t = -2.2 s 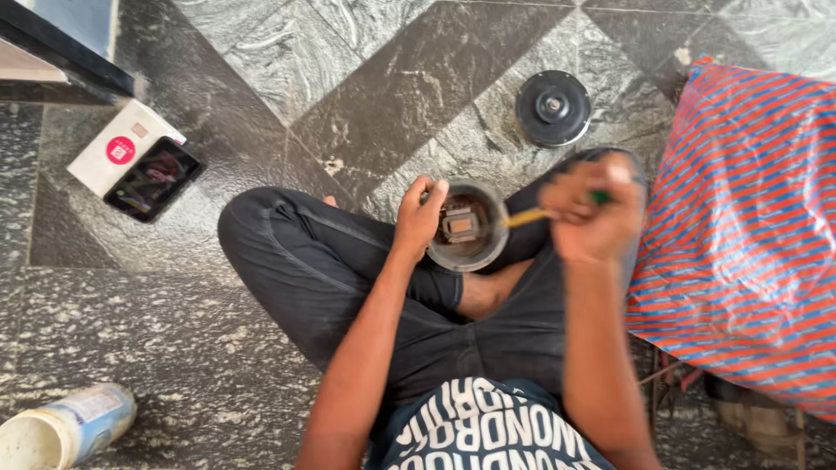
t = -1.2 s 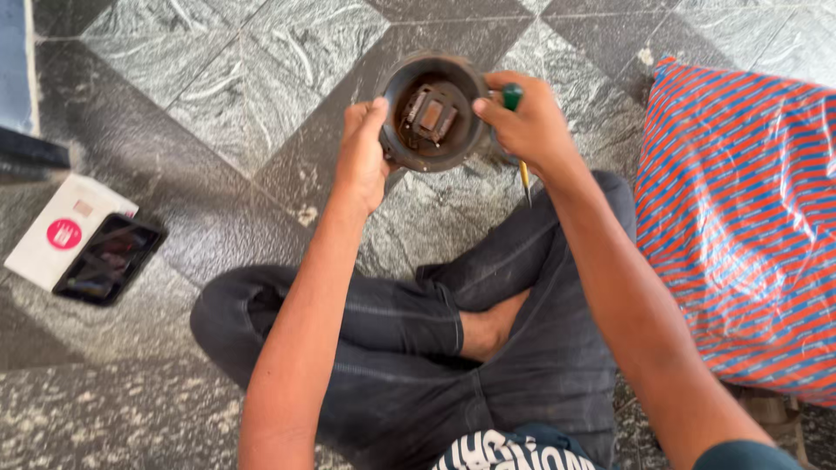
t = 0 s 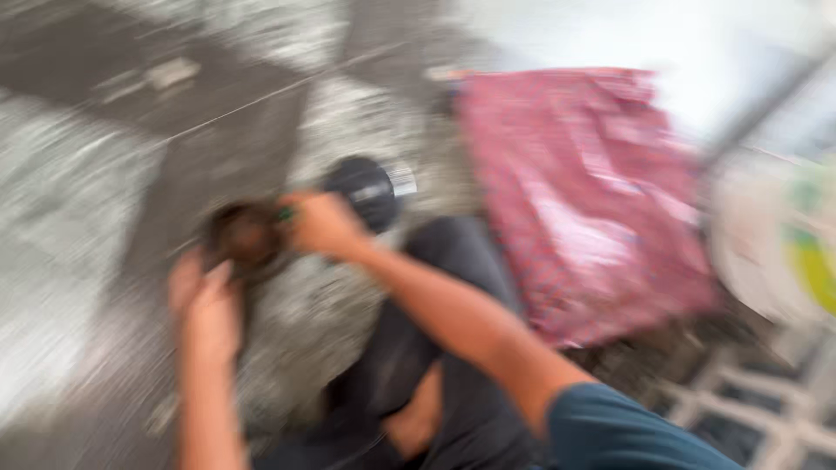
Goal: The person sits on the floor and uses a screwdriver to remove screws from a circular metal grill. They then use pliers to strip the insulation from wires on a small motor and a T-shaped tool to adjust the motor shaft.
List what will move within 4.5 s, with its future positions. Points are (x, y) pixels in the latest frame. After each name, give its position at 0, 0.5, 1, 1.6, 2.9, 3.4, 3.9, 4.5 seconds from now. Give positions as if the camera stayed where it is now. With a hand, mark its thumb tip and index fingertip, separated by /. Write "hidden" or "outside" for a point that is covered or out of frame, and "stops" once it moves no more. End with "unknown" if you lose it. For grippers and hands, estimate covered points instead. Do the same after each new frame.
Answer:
green-handled screwdriver: (286, 213) (307, 221) (326, 241) (354, 270) stops
small metal motor with red wire: (655, 337) (655, 337) (655, 337) (655, 337) (616, 313) (663, 319) (501, 296) (273, 342)
left hand: (222, 270)/(201, 252) (207, 265)/(197, 248) (166, 271)/(138, 266) (327, 301)/(319, 281) (507, 282)/(499, 255) (524, 303)/(525, 279) (472, 328)/(434, 293) (271, 338)/(233, 320)
right hand: (285, 232)/(283, 202) (290, 227)/(298, 196) (293, 271)/(287, 246) (637, 370)/(642, 362) (567, 337)/(610, 274) (614, 321)/(652, 276) (433, 346)/(505, 224) (303, 340)/(297, 282)

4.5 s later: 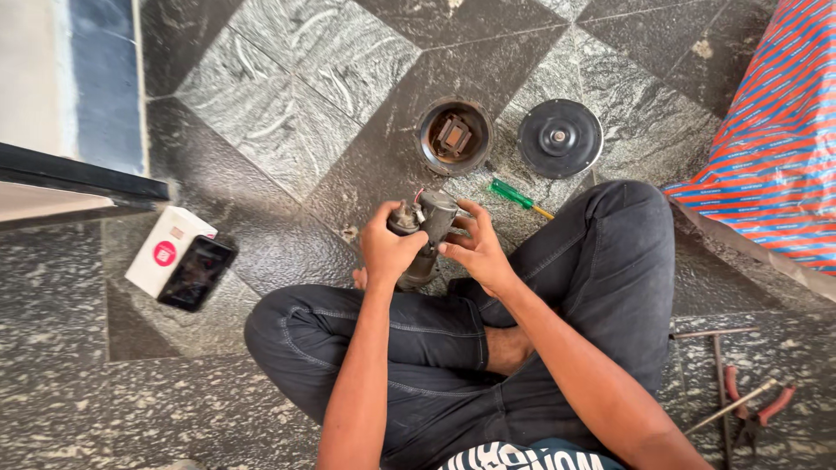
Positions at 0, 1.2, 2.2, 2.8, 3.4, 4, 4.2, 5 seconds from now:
small metal motor with red wire: (423, 228) (414, 234) (446, 227) (453, 222) (473, 234) (472, 221) (486, 228) (497, 240)
pink-handled pliers: (751, 413) (751, 413) (783, 417) outside (504, 337) (518, 308) (548, 308) (488, 311)
left hand: (421, 232)/(403, 205) (414, 230)/(409, 198) (448, 227)/(446, 192) (448, 236)/(447, 204) (469, 254)/(463, 237) (479, 242)/(458, 222) (487, 249)/(469, 235) (496, 258)/(480, 248)
right hand: (442, 248)/(459, 202) (579, 281)/(582, 265) (761, 427)/(794, 429) outside/(822, 329) (504, 319)/(491, 291) (535, 319)/(523, 289) (559, 321)/(548, 297) (506, 334)/(482, 305)

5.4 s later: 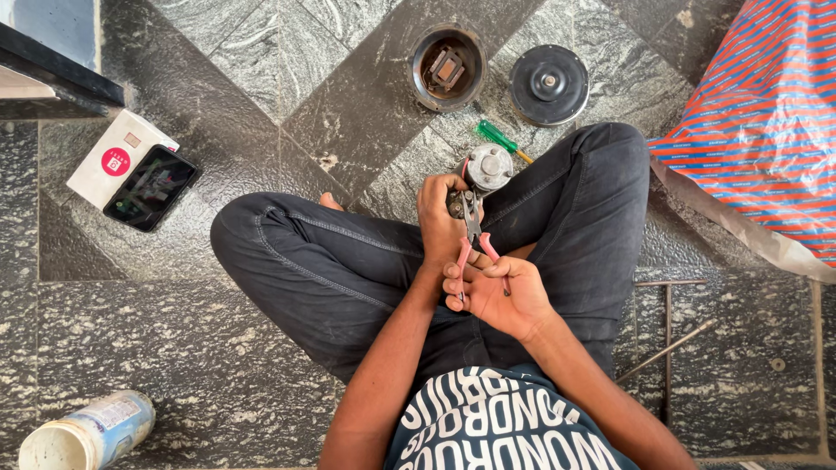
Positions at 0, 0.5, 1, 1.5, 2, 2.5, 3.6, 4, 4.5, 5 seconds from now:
small metal motor with red wire: (479, 178) (481, 180) (473, 176) (472, 177) (463, 177) (468, 176) (497, 166) stops
pink-handled pliers: (473, 239) (468, 242) (468, 238) (469, 239) (464, 234) (471, 235) (512, 204) stops
left hand: (478, 202)/(461, 189) (481, 207)/(456, 181) (473, 206)/(446, 159) (470, 210)/(448, 160) (466, 207)/(441, 157) (468, 201)/(448, 153) (489, 196)/(482, 145) stops
right hand: (490, 265)/(466, 246) (484, 282)/(445, 265) (472, 282)/(462, 271) (466, 263)/(465, 274) (467, 275)/(467, 273) (492, 262)/(464, 262) (519, 236)/(524, 218) (514, 224)/(528, 221) (512, 221)/(529, 220) (517, 217)/(531, 200)

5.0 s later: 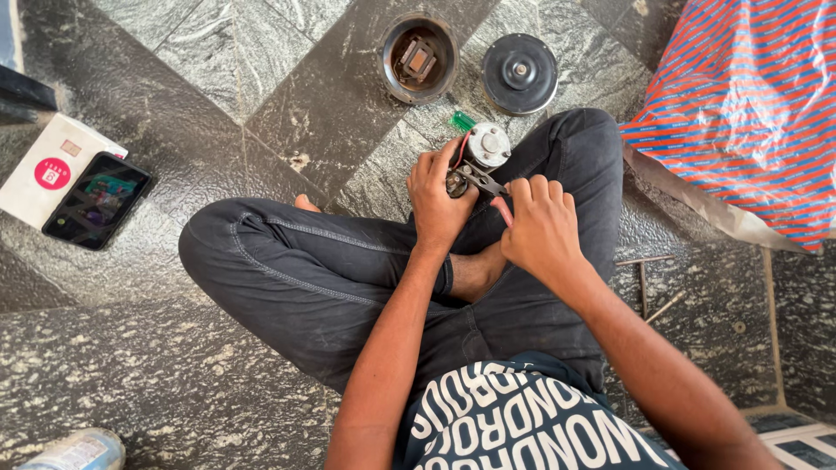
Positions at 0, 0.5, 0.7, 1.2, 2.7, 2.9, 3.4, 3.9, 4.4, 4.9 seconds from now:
small metal motor with red wire: (478, 155) (468, 151) (463, 149) (464, 158) (453, 164) stops
pink-handled pliers: (494, 188) (488, 181) (483, 179) (486, 191) (626, 219) stops
metal T-handle socket wrench: (644, 290) (644, 290) (644, 290) (644, 290) (644, 290) (644, 290) (745, 288) (821, 250) (699, 237) (667, 247)
left hand: (472, 187)/(457, 138) (466, 186)/(448, 132) (461, 186)/(442, 132) (458, 188)/(446, 138) (439, 187)/(437, 144) (442, 185)/(436, 144) (443, 184)/(439, 143) (441, 185)/(425, 162) stops
right hand: (500, 206)/(512, 188) (494, 194)/(510, 177) (490, 191)/(507, 172) (498, 209)/(508, 196) (630, 276)/(645, 244) (645, 271)/(666, 244) (752, 244)/(785, 224) (804, 205)/(804, 182) (663, 226)/(660, 209) (629, 239)/(630, 223)

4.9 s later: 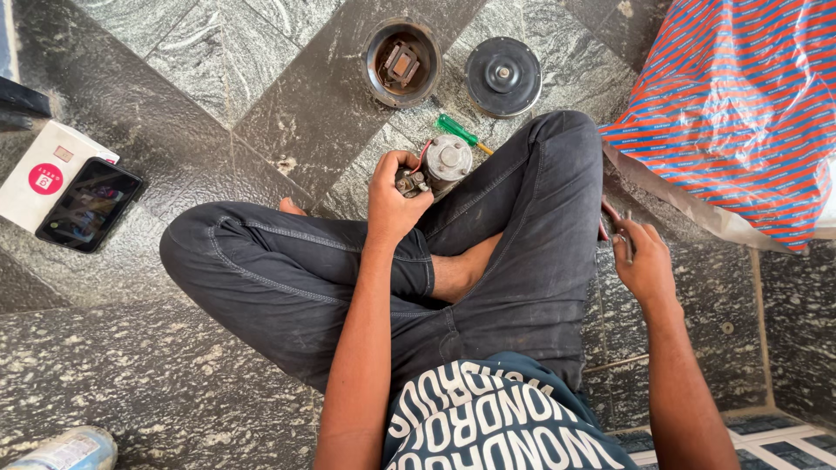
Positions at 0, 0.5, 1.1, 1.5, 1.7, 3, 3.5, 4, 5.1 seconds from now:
metal T-handle socket wrench: (627, 248) (641, 231) (608, 280) stops
metal T-handle socket wrench: (617, 364) (617, 364) (617, 364) (615, 367) (617, 366) (514, 315) (479, 322) (547, 235) (514, 74)
left hand: (426, 187)/(412, 167) (422, 188)/(408, 169) (422, 186)/(409, 164) (440, 191)/(421, 142) (446, 190)/(426, 136) (457, 188)/(433, 131) (460, 187)/(436, 130) (456, 186)/(430, 130) (465, 196)/(448, 138)
right hand: (618, 239)/(619, 223) (615, 241)/(617, 218) (628, 251)/(643, 229) (643, 361)/(669, 340) (640, 344)/(657, 348) (575, 263)/(559, 240) (523, 379)/(518, 367) (657, 195)/(667, 199) outside/(601, 39)

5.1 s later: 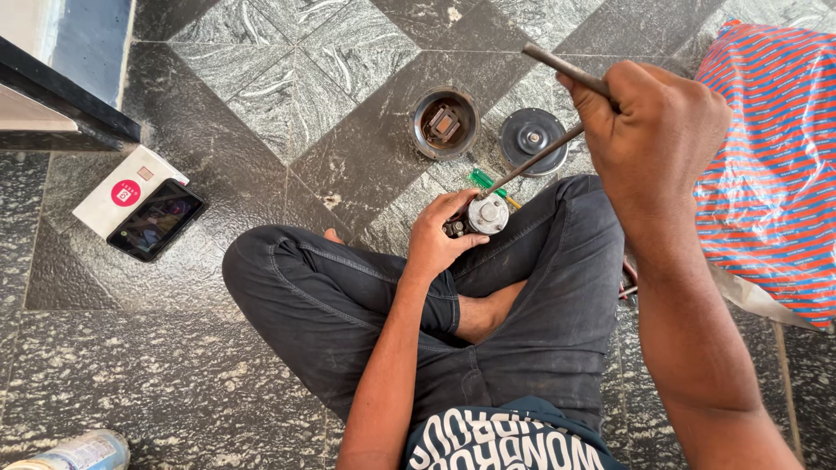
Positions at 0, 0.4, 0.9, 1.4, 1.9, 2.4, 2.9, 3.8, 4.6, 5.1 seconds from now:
metal T-handle socket wrench: (555, 145) (558, 146) (543, 148) (543, 147) (545, 140) (532, 140) (551, 153) (527, 165) (536, 155) (533, 148)
left hand: (489, 244)/(477, 190) (484, 238)/(471, 184) (486, 240)/(478, 186) (475, 234)/(483, 185) stops
right hand: (563, 78)/(624, 119) (601, 74)/(625, 95) (555, 93)/(597, 102) (575, 75)/(609, 119) (535, 86)/(587, 113) (571, 65)/(556, 80) (684, 110)/(654, 138) (634, 76)/(578, 127) (546, 139)/(571, 149) (538, 133)/(543, 109)

